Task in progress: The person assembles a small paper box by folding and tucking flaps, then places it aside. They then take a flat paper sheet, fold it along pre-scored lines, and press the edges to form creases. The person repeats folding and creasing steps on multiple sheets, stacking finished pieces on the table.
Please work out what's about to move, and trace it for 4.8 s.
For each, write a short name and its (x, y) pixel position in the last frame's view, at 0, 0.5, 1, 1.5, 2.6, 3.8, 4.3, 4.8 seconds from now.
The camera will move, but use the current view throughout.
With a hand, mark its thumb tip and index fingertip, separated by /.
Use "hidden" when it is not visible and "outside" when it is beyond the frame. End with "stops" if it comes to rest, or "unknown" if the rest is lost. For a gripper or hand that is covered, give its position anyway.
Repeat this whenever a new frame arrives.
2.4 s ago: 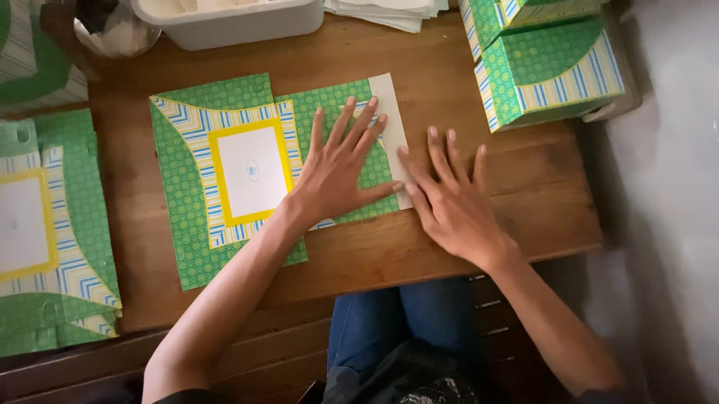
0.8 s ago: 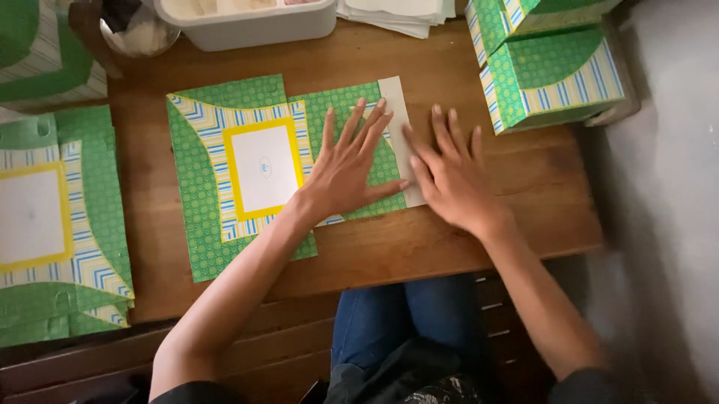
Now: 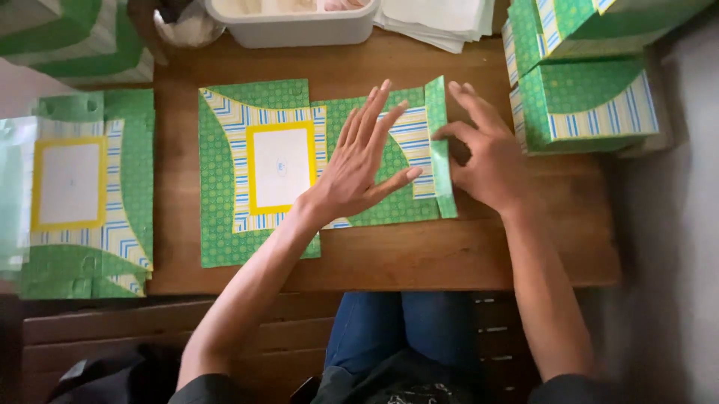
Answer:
green patterned cardboard box blank with white inside: (319, 168) (344, 186) (257, 210) (259, 145) (395, 168) (383, 181) (387, 178) (387, 175)
left hand: (419, 170)/(409, 104) (401, 325)/(372, 257) (211, 254)/(200, 213) (357, 69)/(232, 17) (463, 173)/(448, 133) (427, 276)/(424, 231) stops
right hand: (432, 154)/(434, 140) (457, 162)/(461, 135) (404, 195)/(403, 173) (368, 230)/(362, 221) (437, 297)/(422, 319) (425, 294)/(421, 288) (436, 321)/(435, 293) (425, 288)/(445, 252)

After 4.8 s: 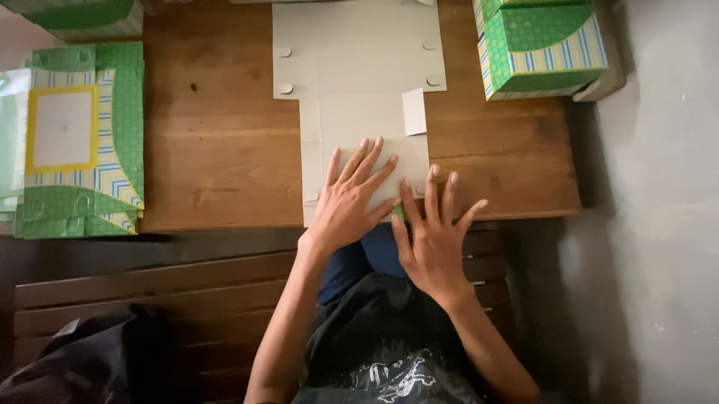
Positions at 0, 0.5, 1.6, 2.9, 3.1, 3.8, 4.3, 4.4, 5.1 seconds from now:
left hand: (399, 200)/(398, 158) (400, 201)/(397, 157) (397, 202)/(396, 158) (320, 231)/(315, 216) (323, 230)/(311, 210) (347, 232)/(338, 208) (328, 233)/(300, 211) (325, 235)/(303, 215) (334, 227)/(339, 213)
right hand: (399, 205)/(416, 172) (395, 235)/(406, 199) (393, 224)/(402, 187) (350, 193)/(354, 151) (349, 191)/(354, 152) (345, 189)/(352, 152) (348, 189)/(355, 151) (349, 190)/(354, 150) (338, 203)/(355, 150)

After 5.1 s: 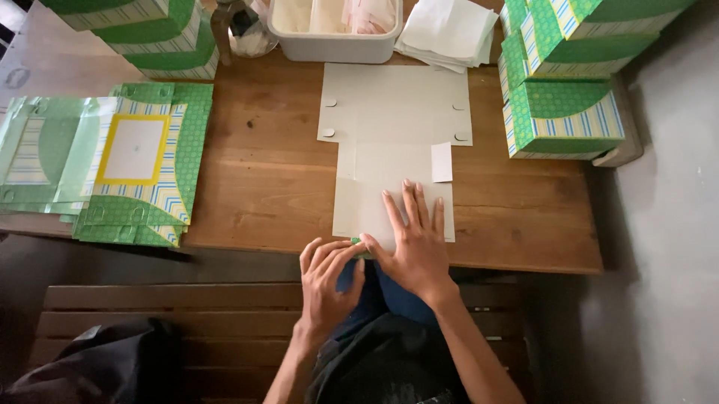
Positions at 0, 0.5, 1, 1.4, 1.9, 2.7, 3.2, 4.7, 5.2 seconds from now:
left hand: (360, 260)/(365, 247) (353, 234)/(353, 206) (355, 244)/(356, 204) (357, 263)/(354, 206) (355, 235)/(354, 205) (354, 261)/(354, 205) (356, 235)/(353, 205) (351, 241)/(358, 220) (349, 254)/(339, 240)
right hand: (364, 237)/(385, 191) (361, 239)/(383, 193) (362, 235)/(382, 191) (361, 235)/(382, 191) (361, 235)/(382, 191) (361, 235)/(383, 191) (359, 235)/(382, 192) (447, 253)/(414, 245) (440, 252)/(447, 244)

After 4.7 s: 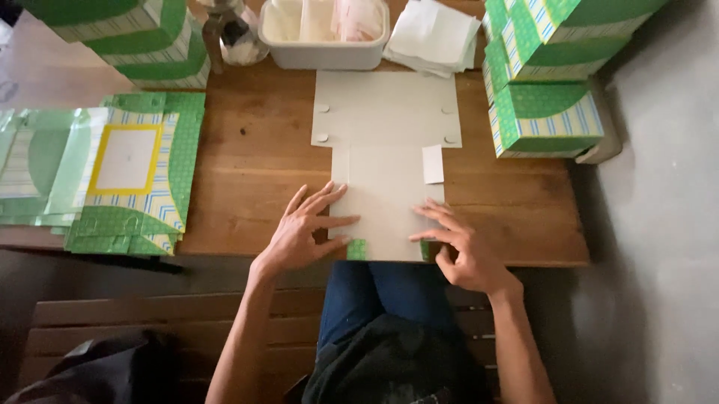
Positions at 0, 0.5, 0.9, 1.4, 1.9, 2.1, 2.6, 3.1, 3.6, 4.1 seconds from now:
left hand: (348, 244)/(355, 223) (347, 257)/(337, 243) (358, 242)/(353, 197) (413, 268)/(417, 221) (416, 278)/(418, 236) stops
right hand: (443, 252)/(411, 245) (436, 251)/(442, 243) (425, 227)/(445, 235) (428, 237)/(430, 231) (430, 228)/(432, 211) (431, 222)/(433, 209) (426, 238)/(424, 211) (428, 226)/(428, 204) stops

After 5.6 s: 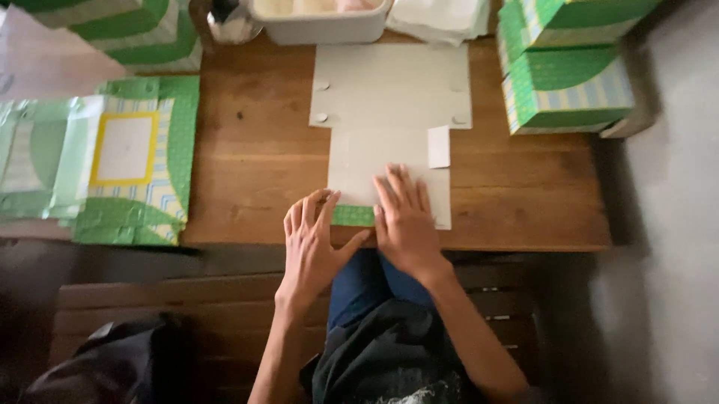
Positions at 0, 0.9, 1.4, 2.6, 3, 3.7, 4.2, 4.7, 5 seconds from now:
left hand: (367, 238)/(339, 199) (342, 229)/(333, 209) (341, 230)/(335, 206) (353, 239)/(351, 228) (348, 214)/(346, 199) (347, 228)/(345, 211) (347, 207)/(346, 189) (343, 225)/(345, 208) (345, 217)/(341, 196)
right hand: (379, 211)/(373, 179) (370, 210)/(370, 177) (371, 208)/(370, 177) (359, 217)/(373, 177) stops

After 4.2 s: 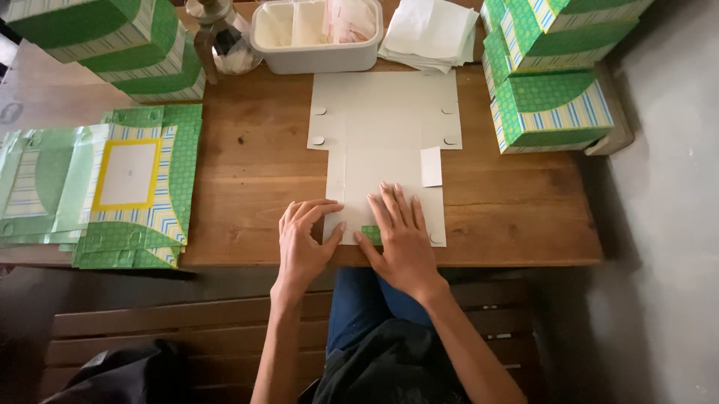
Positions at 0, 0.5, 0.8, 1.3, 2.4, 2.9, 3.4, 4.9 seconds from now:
green patterned cardboard box blank with white inside: (384, 155) (384, 156) (384, 155) (383, 154) (386, 156) (389, 161) (396, 163) (395, 169)
left hand: (344, 226)/(342, 208) (341, 244)/(342, 227) (342, 236)/(338, 216) (344, 226)/(340, 207) (356, 252)/(345, 237) (339, 261)/(351, 255) (349, 249)/(356, 236) (376, 266)/(371, 281)
right hand: (355, 236)/(369, 198) (355, 235)/(368, 197) (354, 235)/(368, 197) (353, 235)/(367, 198) (434, 253)/(438, 246) (453, 239)/(449, 241) (447, 237)/(440, 235) (469, 212)/(461, 206)

